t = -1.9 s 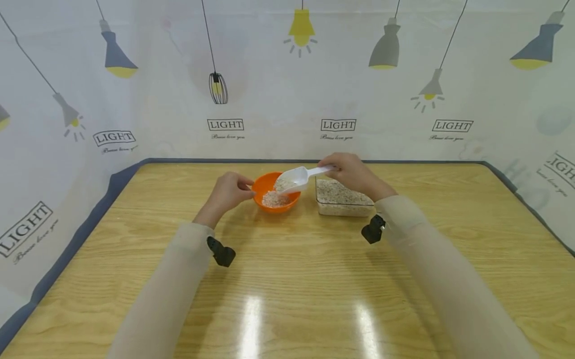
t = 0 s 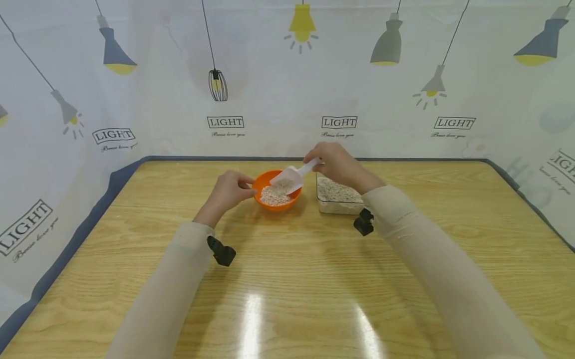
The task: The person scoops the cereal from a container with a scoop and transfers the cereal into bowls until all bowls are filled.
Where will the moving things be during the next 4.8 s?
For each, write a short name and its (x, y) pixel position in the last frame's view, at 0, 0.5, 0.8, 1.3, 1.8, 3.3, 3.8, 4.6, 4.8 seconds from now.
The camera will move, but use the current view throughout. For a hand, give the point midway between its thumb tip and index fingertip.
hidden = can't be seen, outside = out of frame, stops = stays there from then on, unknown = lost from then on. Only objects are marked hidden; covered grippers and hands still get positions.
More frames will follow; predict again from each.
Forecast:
white plastic scoop: (294, 177) (297, 175) (301, 173) (309, 169) (327, 163) (370, 184) (365, 186) (353, 190) (350, 190)
left hand: (259, 187) (259, 187) (259, 187) (259, 187) (264, 183) (314, 193) (317, 197) stops
right hand: (308, 168) (312, 166) (316, 165) (326, 165) (345, 162) (385, 178) (379, 180) (370, 188) (366, 188)

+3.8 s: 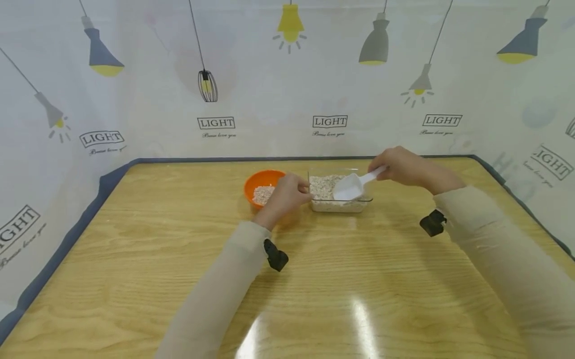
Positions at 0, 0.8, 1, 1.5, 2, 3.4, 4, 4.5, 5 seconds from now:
white plastic scoop: (356, 184) (344, 189) (342, 189) (339, 189) (345, 187) (356, 174) (342, 166) (318, 164) (297, 172)
left hand: (308, 196) (311, 196) (312, 195) (312, 190) (306, 193) (303, 186) (282, 181) (258, 179) (246, 182)
right hand: (370, 178) (361, 186) (357, 187) (355, 187) (360, 184) (374, 173) (360, 166) (339, 163) (316, 169)

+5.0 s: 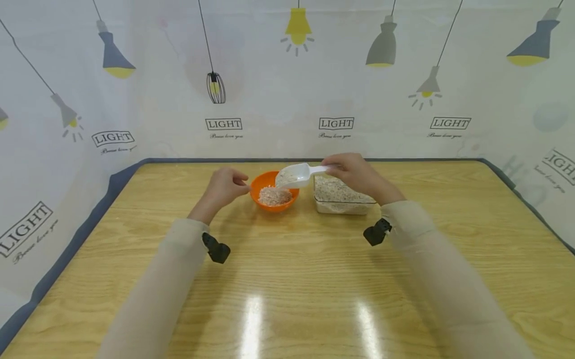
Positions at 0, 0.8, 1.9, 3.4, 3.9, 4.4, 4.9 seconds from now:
white plastic scoop: (303, 174) (285, 182) (291, 174) (308, 167) (323, 163) (346, 166) (362, 172)
left hand: (252, 183) (257, 188) (257, 188) (255, 185) (270, 179) (300, 180) (314, 188)
right hand: (322, 170) (302, 174) (307, 168) (325, 163) (340, 158) (362, 160) (376, 166)

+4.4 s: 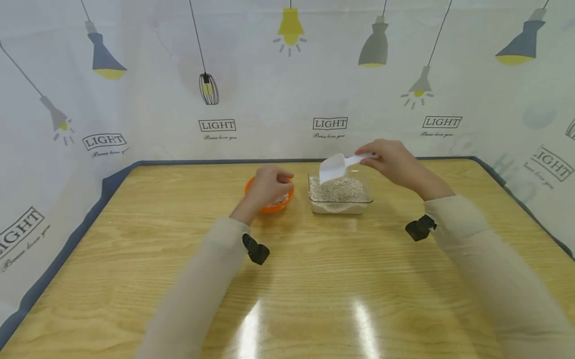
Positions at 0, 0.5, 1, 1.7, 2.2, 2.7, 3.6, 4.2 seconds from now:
white plastic scoop: (340, 166) (356, 172) (363, 172) (365, 170) (363, 172) (358, 177) (351, 178) (342, 181)
left hand: (294, 181) (308, 188) (304, 191) stops
right hand: (355, 160) (369, 165) (375, 165) (372, 160) (372, 164) (368, 170) (366, 174) (356, 177)

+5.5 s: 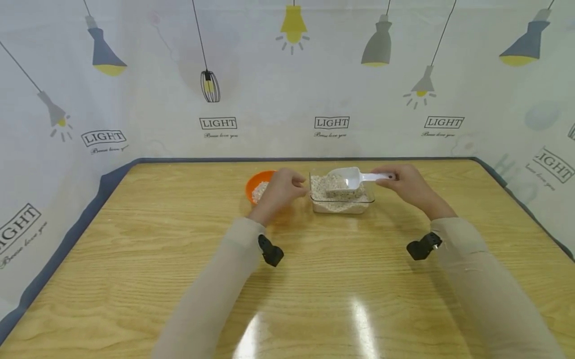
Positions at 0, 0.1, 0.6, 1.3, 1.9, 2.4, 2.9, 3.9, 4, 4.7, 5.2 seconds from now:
white plastic scoop: (354, 177) (354, 176) (351, 166) (321, 166) (296, 177) (289, 181) (289, 182) (297, 174) (299, 173) (334, 164) (347, 175)
left hand: (307, 185) (305, 184) (288, 176) (253, 178) (251, 187) (252, 187) (251, 187) (252, 188) (252, 187) (273, 182) (298, 184)
right hand: (369, 178) (369, 176) (367, 167) (340, 165) (315, 173) (306, 175) (303, 174) (311, 168) (315, 166) (349, 159) (360, 167)

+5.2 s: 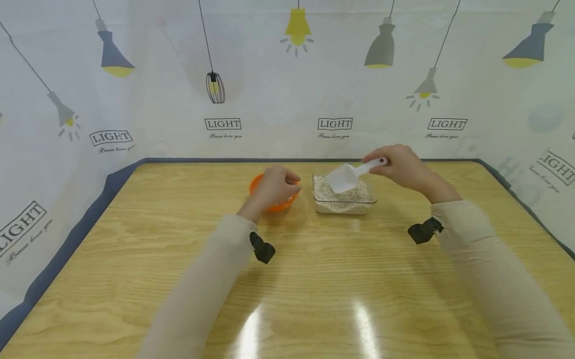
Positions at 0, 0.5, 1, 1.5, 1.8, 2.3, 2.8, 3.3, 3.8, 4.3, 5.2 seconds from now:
white plastic scoop: (350, 176) (359, 178) (359, 181) (365, 176) (359, 177) (355, 177) (347, 176) (344, 181) (348, 180) (356, 176) (344, 167)
left hand: (301, 184) (313, 189) (309, 190) (310, 191) (309, 191) (309, 191) (309, 191) (308, 191) (309, 191) (309, 191) (293, 181)
right hand: (363, 168) (367, 171) (372, 176) (374, 168) (368, 168) (364, 169) (357, 170) (357, 178) (363, 178) (372, 174) (361, 169)

